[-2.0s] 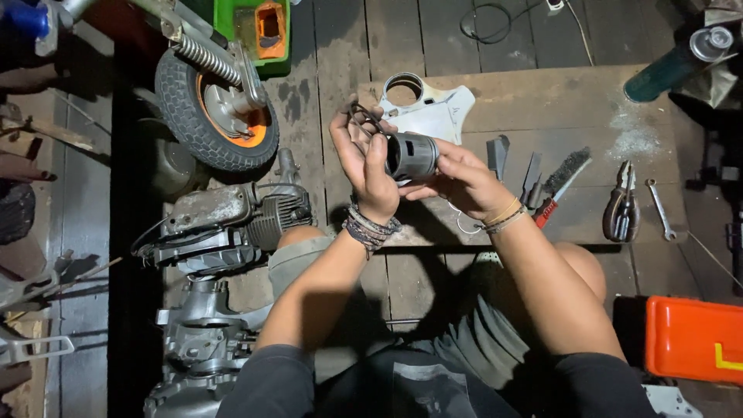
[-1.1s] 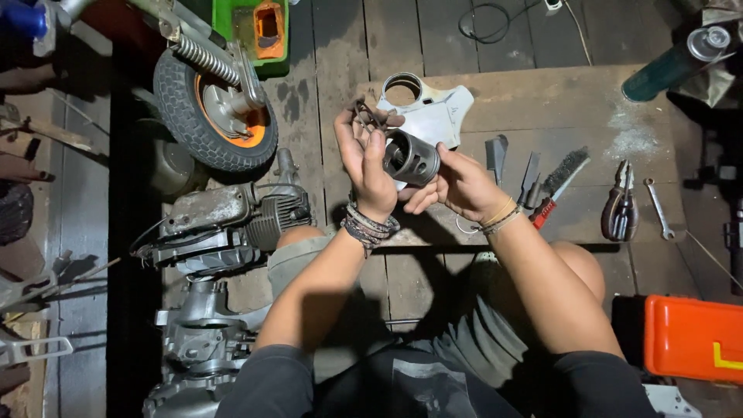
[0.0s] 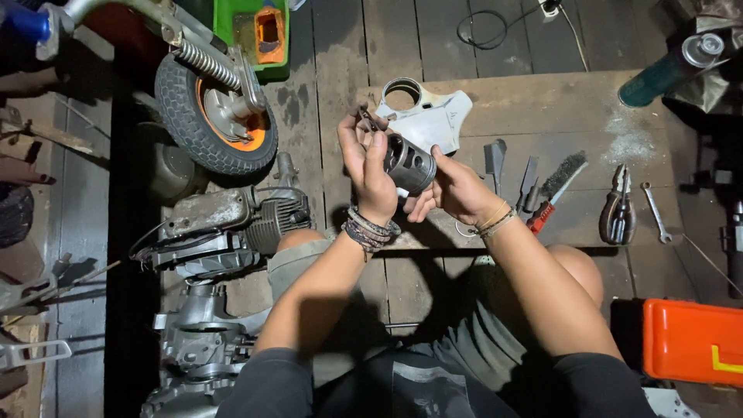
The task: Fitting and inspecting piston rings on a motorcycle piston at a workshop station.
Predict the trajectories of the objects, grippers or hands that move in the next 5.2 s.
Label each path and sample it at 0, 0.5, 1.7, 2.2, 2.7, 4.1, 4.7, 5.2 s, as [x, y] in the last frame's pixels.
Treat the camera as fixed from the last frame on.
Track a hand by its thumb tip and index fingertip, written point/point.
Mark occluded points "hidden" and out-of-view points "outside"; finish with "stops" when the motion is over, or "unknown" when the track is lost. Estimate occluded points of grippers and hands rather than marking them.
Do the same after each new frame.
gray metal piston: [410, 165] [417, 166] [443, 152] [437, 156] [438, 175] [422, 157] [424, 144] [422, 143]
thin dark piston ring: [369, 122] [381, 123] [419, 123] [419, 129] [437, 137] [423, 130] [430, 133] [427, 134]
left hand: [377, 132]/[365, 110] [393, 133]/[371, 102] [426, 130]/[416, 112] [421, 129]/[420, 118] [424, 135]/[435, 129] [405, 129]/[409, 117] [450, 148]/[418, 108] [445, 147]/[413, 110]
right hand: [436, 150]/[404, 187] [435, 145]/[405, 196] [422, 174]/[444, 126] [420, 179]/[437, 130] [460, 130]/[448, 116] [443, 146]/[432, 132] [454, 145]/[444, 136] [453, 148]/[449, 144]

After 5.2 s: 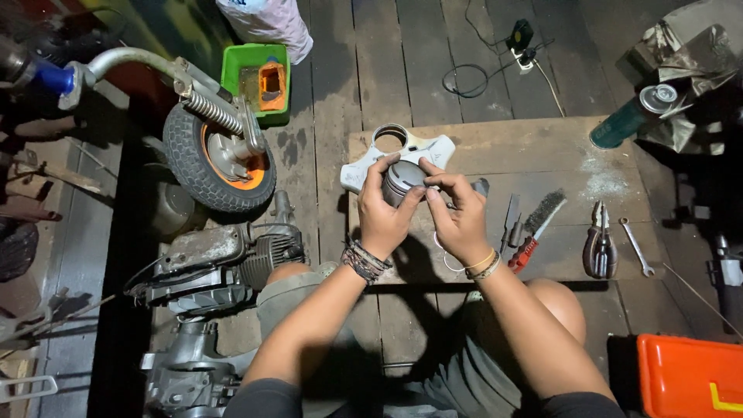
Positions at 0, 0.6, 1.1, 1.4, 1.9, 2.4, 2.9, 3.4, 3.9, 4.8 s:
left hand: [424, 187]/[395, 155] [432, 194]/[392, 157] [411, 195]/[391, 147] [416, 192]/[385, 142] [417, 190]/[403, 147] [422, 190]/[404, 150] [419, 184]/[402, 157] [409, 184]/[397, 162] [407, 185]/[395, 166] [421, 189]/[407, 172]
right hand: [431, 188]/[427, 184] [428, 188]/[430, 175] [437, 179]/[438, 169] [440, 177]/[438, 168] [440, 177]/[439, 168] [442, 176]/[443, 168] [435, 178]/[437, 168] [431, 185]/[433, 174] stops

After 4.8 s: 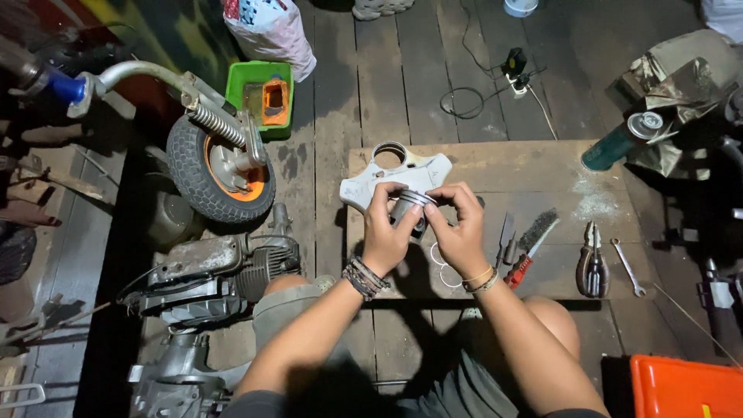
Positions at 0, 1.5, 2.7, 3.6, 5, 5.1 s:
gray metal piston: [410, 209] [402, 209] [401, 206] [427, 220] stops
left hand: [420, 205]/[406, 188] [411, 204]/[395, 186] [393, 200]/[388, 184] [445, 243]/[414, 198] [450, 245]/[419, 191] [453, 249]/[425, 195]
right hand: [427, 202]/[429, 194] [424, 199]/[427, 200] [398, 232]/[419, 182] [459, 199]/[440, 197] [441, 199]/[444, 193] [439, 199]/[445, 195]

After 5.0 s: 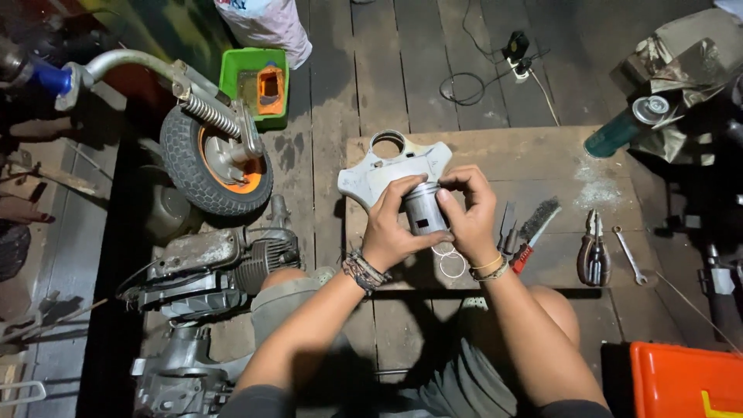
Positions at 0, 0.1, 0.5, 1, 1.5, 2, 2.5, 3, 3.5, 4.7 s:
gray metal piston: [425, 210] [426, 214] [428, 218] [425, 217] [431, 207] [437, 203] [440, 199] [442, 196] [440, 193] [419, 191]
left hand: [449, 235]/[417, 180] [452, 239]/[423, 185] [455, 242]/[432, 189] [448, 243]/[429, 190] [458, 241]/[428, 182] [454, 236]/[424, 175] [458, 229]/[424, 169] [458, 225]/[424, 165] [454, 219]/[426, 164] [435, 196]/[418, 171]
right hand: [439, 188]/[442, 181] [438, 188]/[444, 184] [436, 192]/[437, 190] [428, 201]/[431, 202] [464, 175]/[431, 166] [463, 179]/[441, 162] [464, 180]/[448, 162] [466, 180]/[452, 163] [460, 179]/[452, 161] [437, 188]/[435, 174]

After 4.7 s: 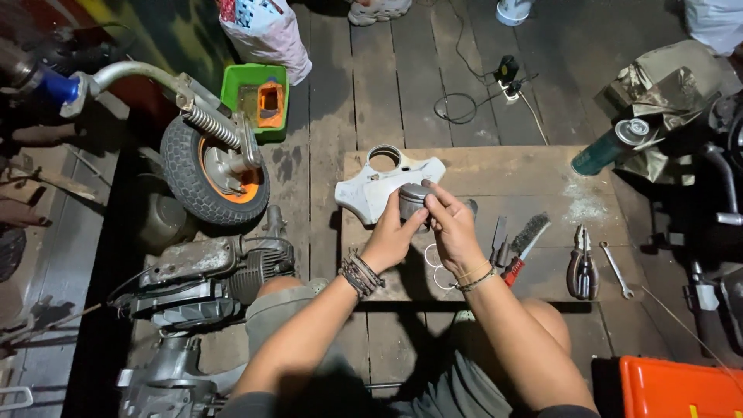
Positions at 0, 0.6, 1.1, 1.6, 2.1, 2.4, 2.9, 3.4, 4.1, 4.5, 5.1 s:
gray metal piston: [414, 203] [417, 223] [416, 231] [412, 231] [409, 214] [409, 215] [408, 219] [408, 215] [406, 203] stops
left hand: [430, 207]/[415, 183] [435, 240]/[433, 227] [430, 256]/[424, 242] [425, 259]/[416, 242] [425, 233]/[407, 197] [423, 234]/[409, 200] [420, 238]/[406, 204] [418, 235]/[403, 200] [426, 215]/[399, 174] stops
right hand: [433, 200]/[431, 187] [424, 239]/[415, 195] [422, 229]/[415, 212] [419, 229]/[412, 210] [426, 203]/[414, 190] [418, 213]/[412, 190] [415, 216]/[408, 198] [414, 212]/[410, 194] [427, 199]/[424, 183] stops

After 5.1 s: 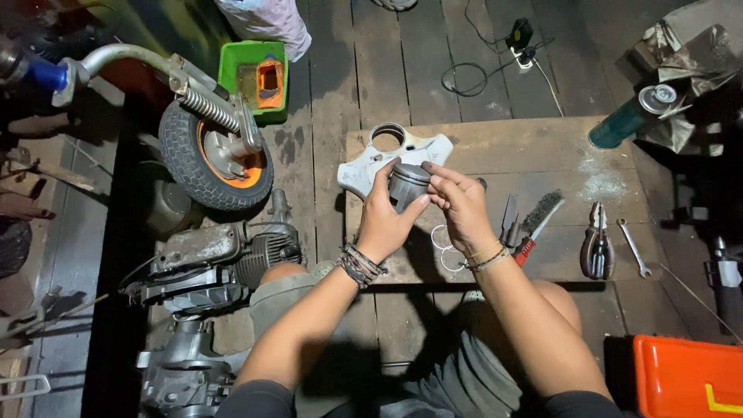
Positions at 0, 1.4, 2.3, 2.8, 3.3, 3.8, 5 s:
left hand: [428, 197]/[398, 159] [431, 195]/[392, 156] [433, 198]/[398, 155] [436, 197]/[408, 163] [435, 203]/[413, 168] [433, 216]/[409, 152] [434, 210]/[401, 150]
right hand: [434, 180]/[429, 167] [425, 177]/[430, 154] [433, 173]/[435, 154] [433, 176]/[439, 153] [429, 181]/[437, 153] [434, 188]/[431, 146] [432, 186]/[431, 151]

